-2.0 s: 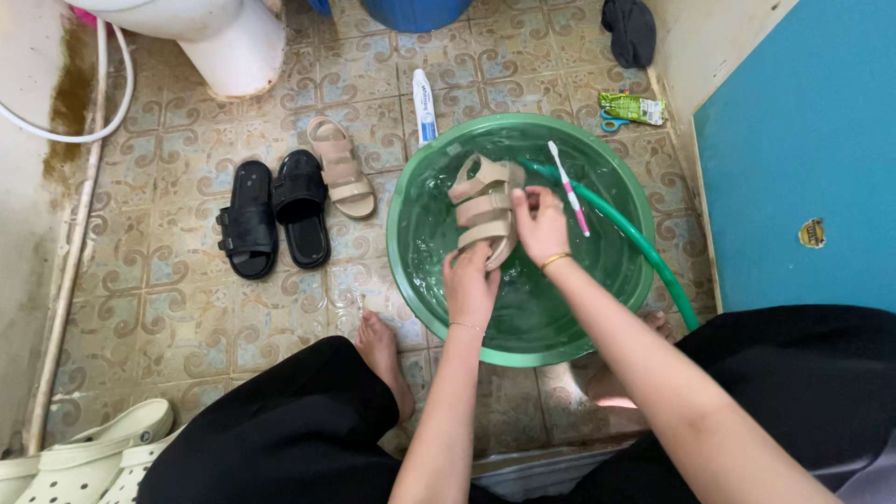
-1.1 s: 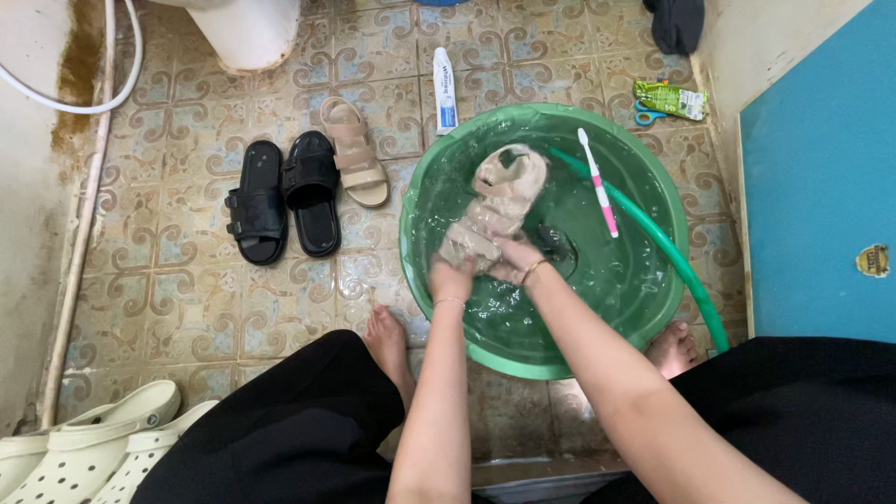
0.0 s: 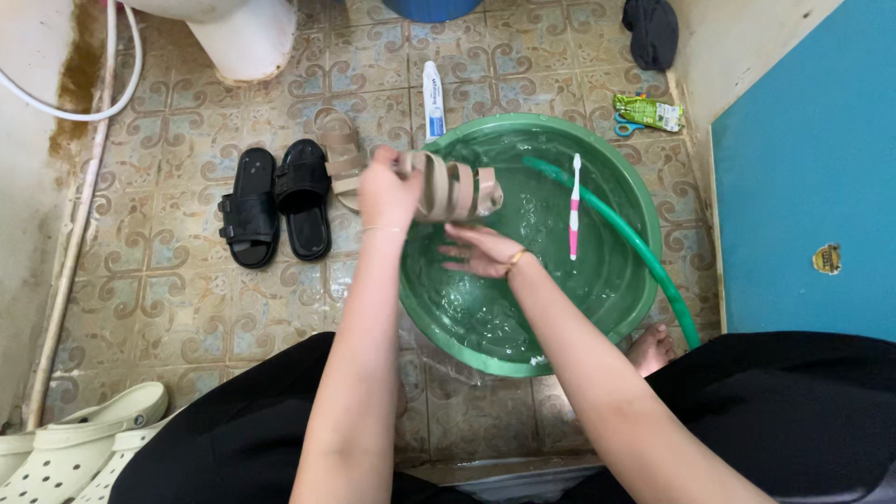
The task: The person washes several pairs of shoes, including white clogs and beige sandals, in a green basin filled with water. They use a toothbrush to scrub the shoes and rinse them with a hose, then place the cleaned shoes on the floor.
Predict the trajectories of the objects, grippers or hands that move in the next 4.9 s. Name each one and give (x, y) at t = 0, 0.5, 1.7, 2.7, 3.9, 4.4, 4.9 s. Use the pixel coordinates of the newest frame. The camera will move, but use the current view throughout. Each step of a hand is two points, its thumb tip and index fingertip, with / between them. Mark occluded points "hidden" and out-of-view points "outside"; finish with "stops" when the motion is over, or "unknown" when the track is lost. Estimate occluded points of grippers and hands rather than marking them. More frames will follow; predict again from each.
beige strappy sandal: (445, 188) (430, 152) (233, 388) (324, 480) hidden hidden hidden
beige strappy sandal: (342, 157) (342, 157) (342, 157) (342, 157) (342, 157) (319, 168) (402, 200)
left hand: (417, 169)/(400, 158) (381, 132)/(366, 116) (181, 383)/(155, 408) (203, 492)/(203, 488) (337, 251)/(334, 249) (339, 247)/(339, 245) (361, 191)/(363, 189)
right hand: (461, 229)/(454, 225) (505, 167)/(500, 147) (266, 378)/(225, 348) (374, 406)/(362, 365) (366, 208)/(360, 202) (350, 213)/(366, 199) (424, 246)/(443, 222)

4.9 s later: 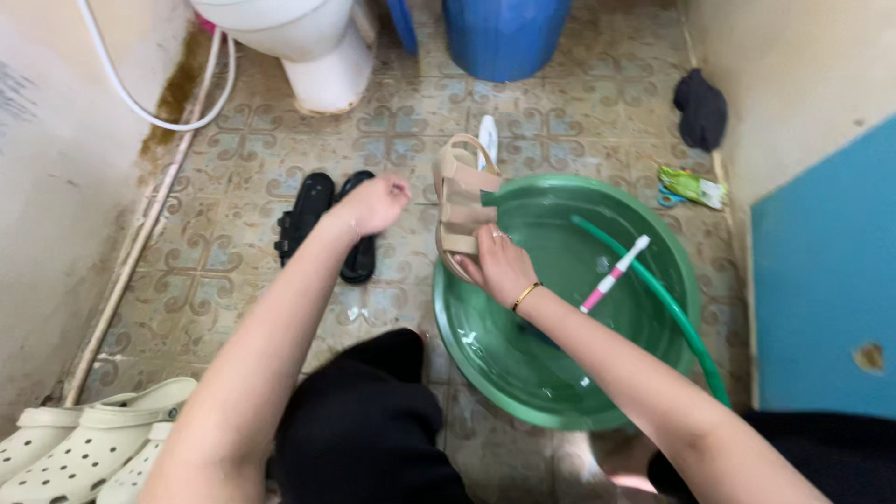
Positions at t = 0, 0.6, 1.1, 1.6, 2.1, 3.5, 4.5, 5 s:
beige strappy sandal: (465, 206) (523, 244) (531, 263) (536, 249) (520, 258) (517, 248) (513, 268) (509, 272)
black scrub brush: hidden hidden hidden hidden (533, 305) (508, 256) (544, 230) (520, 233)
left hand: (407, 200)/(408, 199) (497, 277)/(489, 275) (503, 278)/(497, 287) (510, 276)/(495, 256) (481, 266)/(476, 260) (469, 266)/(469, 267) (466, 271)/(471, 267) (468, 274)/(470, 269)
right hand: (459, 258)/(480, 239) (508, 307)/(520, 289) (511, 307)/(521, 294) (534, 292)/(533, 275) (539, 306)/(547, 291) (509, 275)/(504, 244) (532, 239)/(531, 218) (510, 243)/(507, 222)

